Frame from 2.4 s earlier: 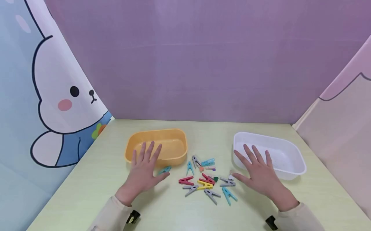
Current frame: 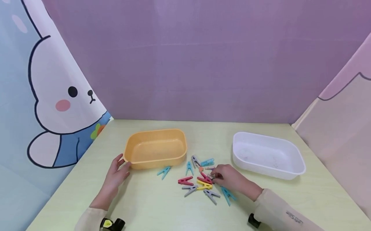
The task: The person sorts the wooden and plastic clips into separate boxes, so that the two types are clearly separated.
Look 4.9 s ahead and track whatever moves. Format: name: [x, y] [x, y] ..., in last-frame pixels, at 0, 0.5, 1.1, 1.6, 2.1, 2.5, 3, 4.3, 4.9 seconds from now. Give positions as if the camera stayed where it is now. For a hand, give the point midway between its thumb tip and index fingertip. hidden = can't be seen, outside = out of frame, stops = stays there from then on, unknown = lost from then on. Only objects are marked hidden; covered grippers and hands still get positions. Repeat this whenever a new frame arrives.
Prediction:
wooden clip with green decoration: [214, 177] [212, 176] [207, 169] [201, 157] [191, 147] [180, 142] [171, 145] [172, 155] [172, 155]
right hand: [210, 179] [210, 178] [206, 169] [200, 157] [188, 146] [177, 142] [169, 144] [166, 147] [178, 143]

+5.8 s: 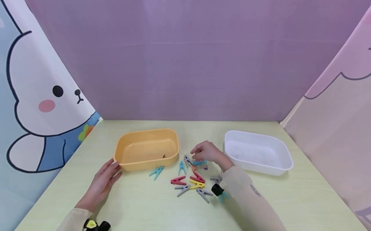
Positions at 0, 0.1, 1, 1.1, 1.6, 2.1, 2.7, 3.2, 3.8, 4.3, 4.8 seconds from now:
wooden clip with peach decoration: [194, 168] [194, 168] [193, 167] [192, 168] [190, 170] [191, 169] [190, 162] [184, 152] [175, 144] [165, 140] [155, 145]
right hand: [191, 156] [192, 158] [188, 167] [188, 168] [189, 171] [191, 170] [190, 161] [183, 153] [174, 146] [163, 143] [154, 148]

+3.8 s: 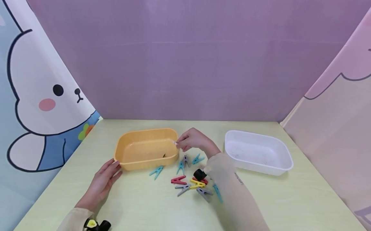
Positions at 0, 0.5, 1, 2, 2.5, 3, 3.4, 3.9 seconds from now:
wooden clip with peach decoration: [176, 144] [166, 140] [156, 145] [167, 155] stops
right hand: [175, 146] [164, 143] [155, 148] [157, 148] [161, 143] [169, 143] [178, 147] [189, 156]

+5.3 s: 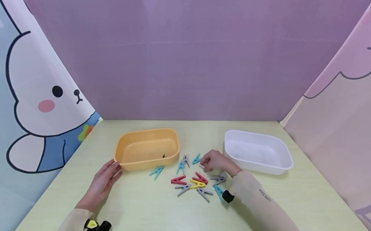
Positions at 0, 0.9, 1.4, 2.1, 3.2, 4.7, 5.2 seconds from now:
wooden clip with purple decoration: [203, 167] [202, 166] [200, 160] [195, 153] [182, 142] [158, 144] [156, 155]
right hand: [201, 168] [202, 167] [199, 162] [194, 154] [179, 141] [155, 146] [157, 147]

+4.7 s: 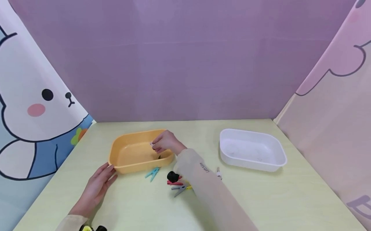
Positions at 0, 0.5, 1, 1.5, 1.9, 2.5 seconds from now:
wooden clip with purple decoration: [153, 146] [152, 157] stops
right hand: [151, 147] [152, 149] [154, 146] [162, 143] [170, 148] [192, 157]

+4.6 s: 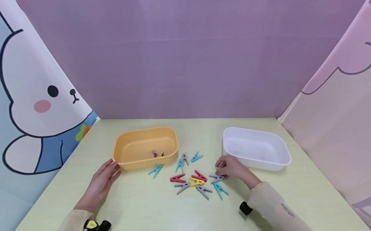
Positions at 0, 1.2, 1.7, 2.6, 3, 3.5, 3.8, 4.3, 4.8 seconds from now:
wooden clip with lilac decoration: [219, 167] [211, 160] [202, 154] [182, 143] [174, 138] [165, 137] [161, 141] [155, 146] [155, 146]
right hand: [215, 171] [210, 160] [200, 153] [180, 140] [171, 136] [162, 135] [158, 140] [157, 143] [155, 141]

